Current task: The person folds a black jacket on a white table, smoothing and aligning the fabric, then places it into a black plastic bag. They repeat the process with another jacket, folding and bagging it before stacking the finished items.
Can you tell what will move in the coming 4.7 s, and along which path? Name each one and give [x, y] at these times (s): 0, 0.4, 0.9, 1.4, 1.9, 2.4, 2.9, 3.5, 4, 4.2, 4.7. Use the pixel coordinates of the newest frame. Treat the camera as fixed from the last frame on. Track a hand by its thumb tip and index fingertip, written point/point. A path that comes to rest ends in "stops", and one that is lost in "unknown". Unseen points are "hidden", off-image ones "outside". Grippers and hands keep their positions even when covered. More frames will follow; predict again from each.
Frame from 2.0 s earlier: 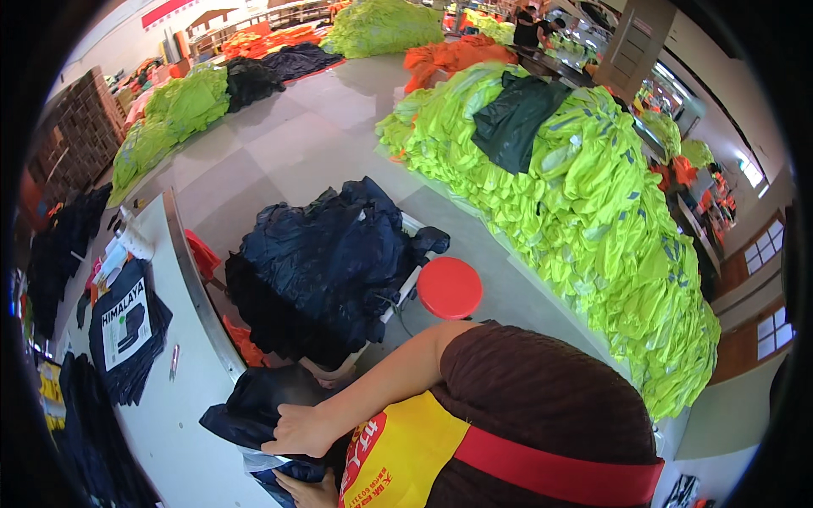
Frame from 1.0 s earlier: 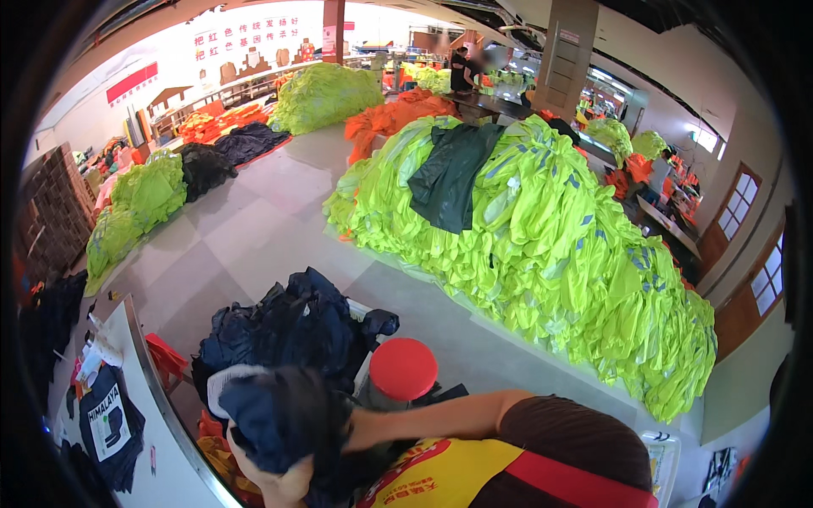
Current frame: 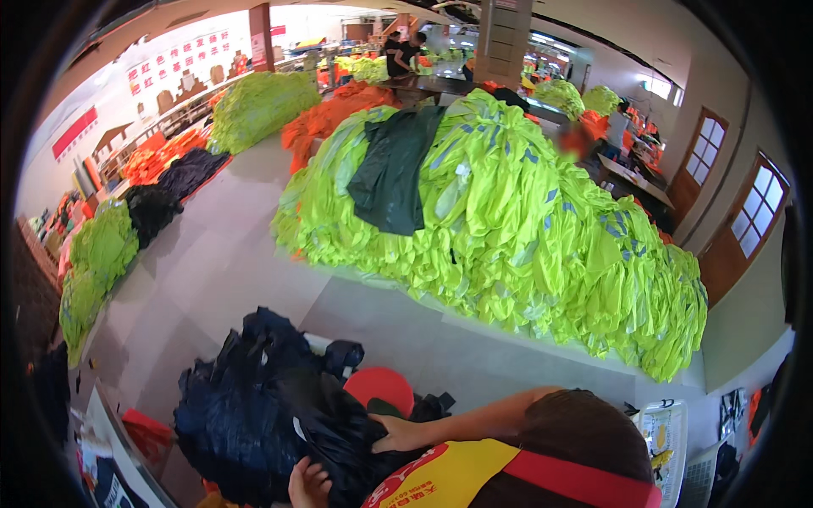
dark navy jacket: [333, 432] [388, 189] [397, 152] stops
dark navy jacket: [248, 387] [248, 387] [248, 387] [248, 387] [248, 387] [248, 387] [259, 413] [208, 425] outside outside outside
left hand: [299, 467]/[306, 458] [334, 442]/[333, 438] [333, 437]/[332, 432] unknown
right hand: [370, 448]/[360, 419] [416, 70]/[437, 61] [428, 314]/[431, 315] [439, 411]/[439, 407] [359, 463]/[355, 459] [267, 401]/[273, 398] [264, 388]/[270, 389] [211, 451]/[208, 447] unknown

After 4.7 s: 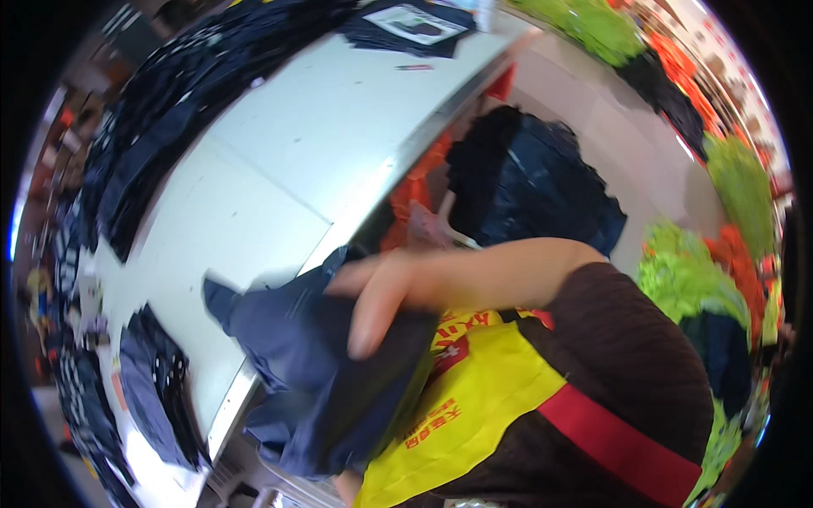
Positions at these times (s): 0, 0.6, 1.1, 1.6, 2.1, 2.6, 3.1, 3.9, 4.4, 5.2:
dark navy jacket: [324, 368] [288, 204] [320, 218] [319, 213] [316, 236] [286, 245] [332, 217] [301, 220] [305, 216] [301, 222]
left hand: [293, 422]/[286, 415] [115, 283]/[100, 286] [256, 254]/[244, 241] [246, 256]/[236, 246] [282, 307]/[282, 310] [169, 308]/[166, 314] [184, 244]/[195, 259] [181, 210]/[181, 208] [199, 197]/[191, 179] [242, 200]/[245, 192]
right hand: [369, 345]/[320, 334] [284, 7]/outside [364, 219]/[356, 210] [422, 159]/[420, 141] [268, 168]/[263, 148] [269, 122]/[269, 112] [272, 161]/[275, 164] [311, 146]/[312, 142] [214, 159]/[201, 162] [255, 147]/[252, 144]

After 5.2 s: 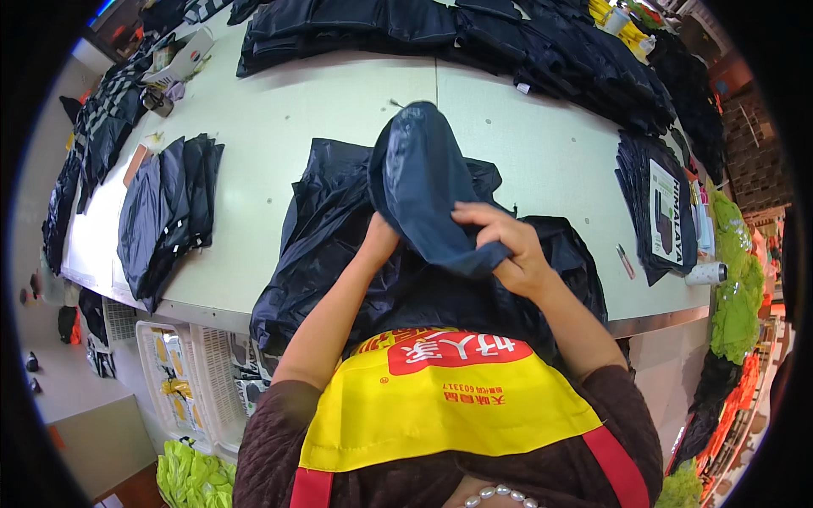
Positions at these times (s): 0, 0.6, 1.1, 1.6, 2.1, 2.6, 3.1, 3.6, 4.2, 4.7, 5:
dark navy jacket: [419, 248] [415, 253] [415, 257] [431, 262] [415, 255] [404, 245] [416, 248] [413, 251] [401, 248] [393, 253] [381, 250]
left hand: [401, 210]/[411, 195] [401, 271]/[403, 273] [273, 254]/[292, 264] [329, 229]/[327, 223] [287, 227]/[261, 218] [433, 285]/[414, 279] [431, 272]/[421, 258] [423, 304]/[428, 296] [356, 251]/[321, 220] [315, 227]/[299, 221] [314, 232]/[295, 220]
right hand: [476, 255]/[477, 247] [416, 247]/[413, 235] [457, 290]/[445, 269] [475, 292]/[460, 265] [526, 228]/[510, 224] [444, 214]/[458, 214] [447, 204]/[457, 206] [448, 206]/[458, 206] [443, 260]/[445, 225] [510, 221]/[528, 209] [441, 264]/[417, 243]

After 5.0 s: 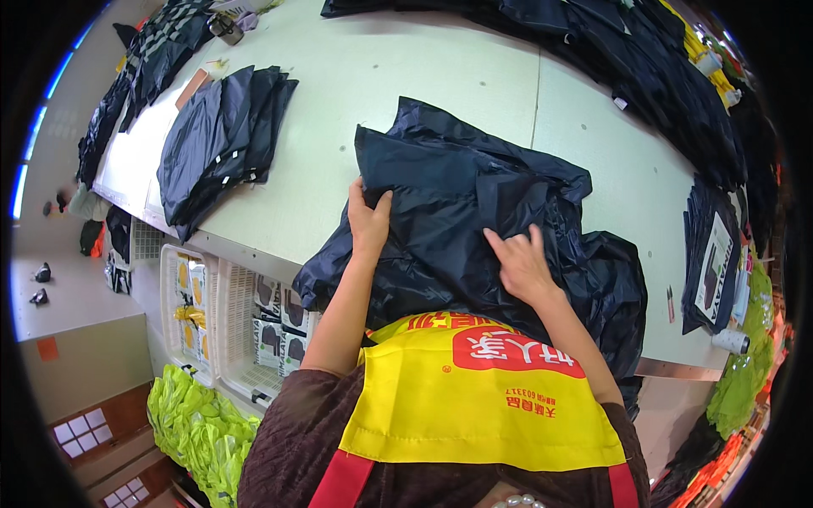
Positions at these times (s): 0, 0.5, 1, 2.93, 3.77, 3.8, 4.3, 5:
dark navy jacket: [457, 229] [521, 256] [491, 229] [468, 232] [456, 232] [456, 233] [458, 230] [518, 251]
pink thread snips: [669, 304] [668, 264] [663, 224] [585, 195] [402, 131] [403, 132] [426, 100] [612, 218]
left hand: [388, 193]/[369, 177] [392, 169]/[373, 155] [392, 117]/[397, 120] [386, 148]/[370, 163] [409, 153]/[401, 147] [410, 153]/[402, 148] [403, 150]/[393, 149] [586, 191]/[574, 158]
right hand: [512, 258]/[496, 231] [665, 273]/[671, 262] [661, 227]/[652, 220] [578, 195]/[582, 189] [417, 135]/[425, 130] [419, 135]/[426, 131] [438, 109]/[446, 107] [606, 219]/[612, 228]

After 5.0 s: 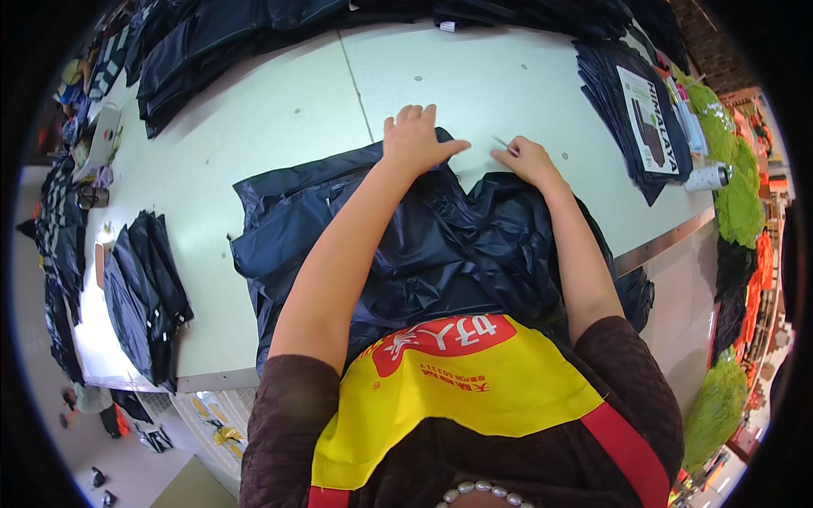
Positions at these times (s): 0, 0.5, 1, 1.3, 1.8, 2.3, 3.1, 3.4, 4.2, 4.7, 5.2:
dark navy jacket: [419, 248] [449, 215] [416, 235] [393, 249] [394, 249] [399, 249] [399, 251] [392, 245] [382, 237] [387, 233] [382, 230]
pink thread snips: [507, 147] [556, 175] [563, 132] [568, 143] stops
left hand: [454, 147]/[425, 119] [414, 81]/[412, 80] [276, 208]/[251, 196] [277, 261]/[265, 259] [371, 239]/[372, 213] [384, 278]/[379, 264] [375, 237]/[364, 238] [379, 246]/[372, 235] [365, 212]/[358, 202] [359, 201]/[353, 189] [350, 187]/[341, 170]
right hand: [498, 155]/[513, 157] [562, 180]/[567, 173] [541, 164]/[556, 138] [397, 253]/[374, 222] [398, 247]/[394, 206] [392, 253]/[380, 216] [396, 237]/[391, 231] [393, 225]/[390, 218] [381, 209]/[377, 203] [375, 195]/[369, 190] [362, 179]/[357, 171]

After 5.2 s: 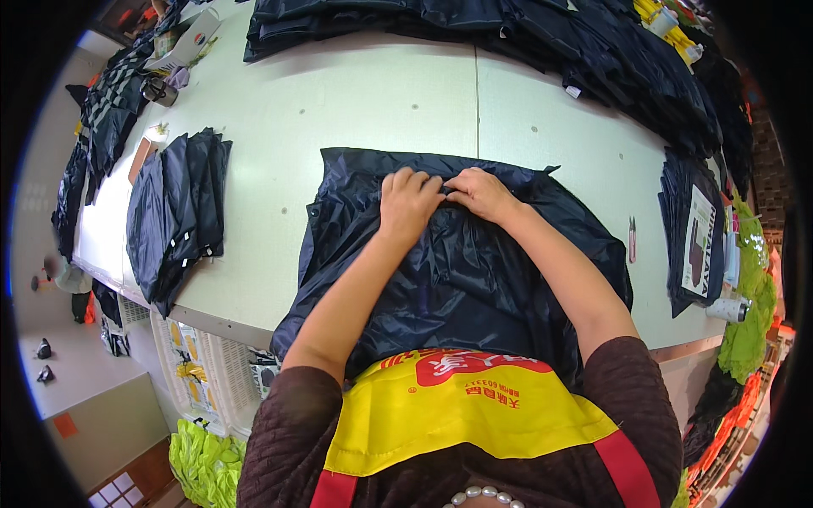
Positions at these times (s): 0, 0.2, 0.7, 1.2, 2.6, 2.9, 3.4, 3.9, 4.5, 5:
dark navy jacket: [451, 254] [451, 254] [444, 254] [446, 251] [470, 255] [466, 255] [460, 256] [454, 258] [451, 271] [453, 274]
pink thread snips: [633, 240] [633, 240] [633, 240] [633, 240] [633, 240] [633, 240] [633, 240] [633, 240] [645, 211] [633, 256]
left hand: [438, 202]/[437, 184] [431, 210]/[437, 188] [439, 199]/[441, 180] [439, 174]/[432, 161] [517, 177]/[513, 168] [519, 170]/[514, 166] [422, 157]/[417, 160] [286, 192]/[277, 196] [356, 207]/[345, 198] [340, 291]/[327, 279]
right hand: [451, 199]/[448, 189] [447, 184]/[451, 177] [395, 160]/[398, 157] [491, 156]/[487, 152] [523, 172]/[522, 168] [529, 171]/[530, 168] [520, 163]/[523, 162] [578, 177]/[580, 164] [644, 209]/[641, 207] [614, 259]/[626, 269]

